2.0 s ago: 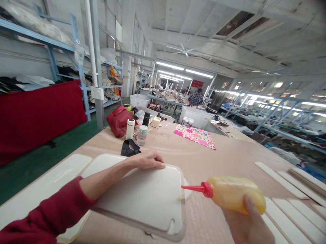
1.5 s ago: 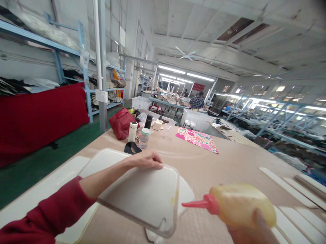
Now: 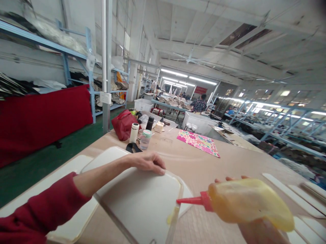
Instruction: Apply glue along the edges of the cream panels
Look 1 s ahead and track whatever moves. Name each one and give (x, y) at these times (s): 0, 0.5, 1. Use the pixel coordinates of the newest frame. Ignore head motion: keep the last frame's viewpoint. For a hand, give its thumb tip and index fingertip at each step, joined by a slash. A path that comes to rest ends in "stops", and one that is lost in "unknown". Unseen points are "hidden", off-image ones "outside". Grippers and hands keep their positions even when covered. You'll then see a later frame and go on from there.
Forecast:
yellow glue bottle with red nozzle: (244, 202) (238, 206) (232, 207)
cream rounded panel: (135, 198) (130, 195) (129, 193)
left hand: (168, 177)/(162, 179) (162, 168)/(158, 174) (159, 166)/(157, 172)
right hand: (258, 212)/(242, 181) (251, 221)/(238, 184) (244, 200)/(232, 182)

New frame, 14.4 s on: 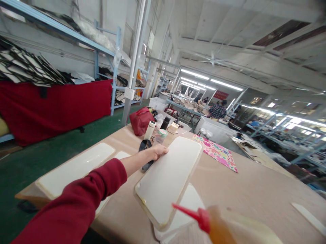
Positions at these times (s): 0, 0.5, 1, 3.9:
yellow glue bottle with red nozzle: (237, 230) (237, 198) (243, 217) (226, 222)
cream rounded panel: (171, 178) (175, 190) (181, 198) (177, 187)
left hand: (173, 154)/(168, 153) (178, 162)/(177, 160) (180, 167)/(180, 163) (174, 160)/(173, 155)
right hand: (226, 215)/(223, 203) (242, 204)/(253, 196) (248, 227)/(248, 209) (239, 223)/(232, 208)

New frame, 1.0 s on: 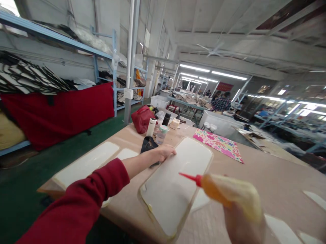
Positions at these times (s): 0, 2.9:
yellow glue bottle with red nozzle: (230, 192) (218, 201)
cream rounded panel: (177, 183) (173, 174)
left hand: (176, 156)/(176, 152) (170, 150)/(169, 146)
right hand: (231, 200)/(236, 187) (228, 199)/(225, 189)

